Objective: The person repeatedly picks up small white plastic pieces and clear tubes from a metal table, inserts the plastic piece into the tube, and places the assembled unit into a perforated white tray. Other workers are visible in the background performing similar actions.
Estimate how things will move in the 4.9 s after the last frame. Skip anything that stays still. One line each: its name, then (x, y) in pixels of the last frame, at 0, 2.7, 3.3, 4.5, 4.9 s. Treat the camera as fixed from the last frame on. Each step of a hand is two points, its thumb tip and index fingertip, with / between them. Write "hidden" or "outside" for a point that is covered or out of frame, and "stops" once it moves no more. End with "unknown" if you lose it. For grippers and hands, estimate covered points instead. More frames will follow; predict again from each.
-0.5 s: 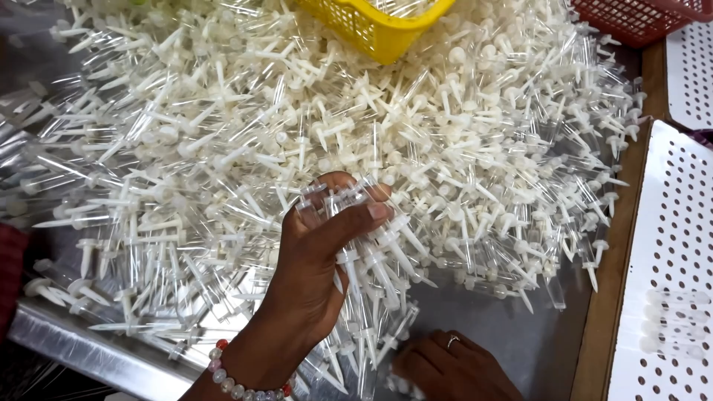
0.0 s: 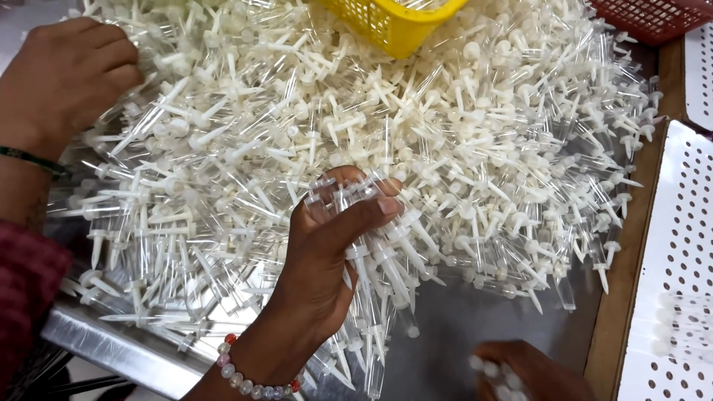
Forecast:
bunch of clear tubes with white tips: (373, 232) (395, 255) (308, 209) (287, 191) (290, 222)
smaller bunch of clear tubes with white tips: (499, 379) hidden (396, 168) (404, 150) (427, 178)
left hand: (384, 209)/(363, 177) (413, 240)/(400, 205) (322, 179)/(318, 149) (346, 203)/(287, 143) (362, 223)/(295, 169)

